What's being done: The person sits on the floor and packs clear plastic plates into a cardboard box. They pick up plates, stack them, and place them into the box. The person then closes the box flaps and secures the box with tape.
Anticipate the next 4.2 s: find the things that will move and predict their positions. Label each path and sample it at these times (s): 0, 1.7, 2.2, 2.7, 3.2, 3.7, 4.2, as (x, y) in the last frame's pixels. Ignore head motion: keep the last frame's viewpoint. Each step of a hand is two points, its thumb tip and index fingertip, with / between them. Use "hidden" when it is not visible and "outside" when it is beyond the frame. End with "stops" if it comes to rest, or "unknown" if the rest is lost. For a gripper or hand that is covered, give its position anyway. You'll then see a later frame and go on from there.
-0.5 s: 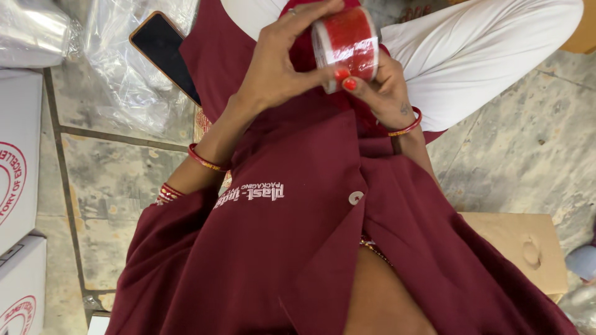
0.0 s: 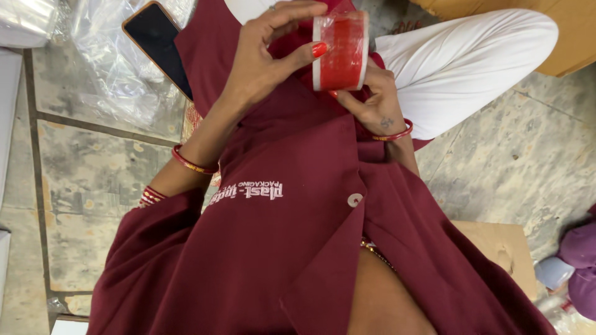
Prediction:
red printed tape roll: (341, 51) (319, 57) (311, 56) (314, 51) (314, 50) (321, 49) (350, 39)
left hand: (319, 47)/(321, 8) (292, 31)/(292, 25) unknown
right hand: (334, 92)/(333, 77) (320, 80)/(319, 70) (308, 80)/(311, 68) (307, 80)/(311, 70) (307, 70)/(308, 57) (336, 63)/(344, 8) (358, 14)/outside

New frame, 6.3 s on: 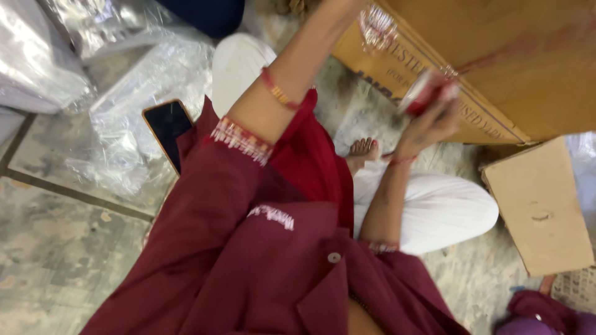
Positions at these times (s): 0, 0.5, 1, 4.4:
red printed tape roll: (427, 94) (426, 54) (467, 82) (383, 51)
large brown cardboard box: (484, 61) (465, 56) (451, 39) (454, 20)
right hand: (447, 93)/(440, 91) (464, 56)/(460, 50) (497, 79)/(503, 65) (404, 20)/(397, 25)

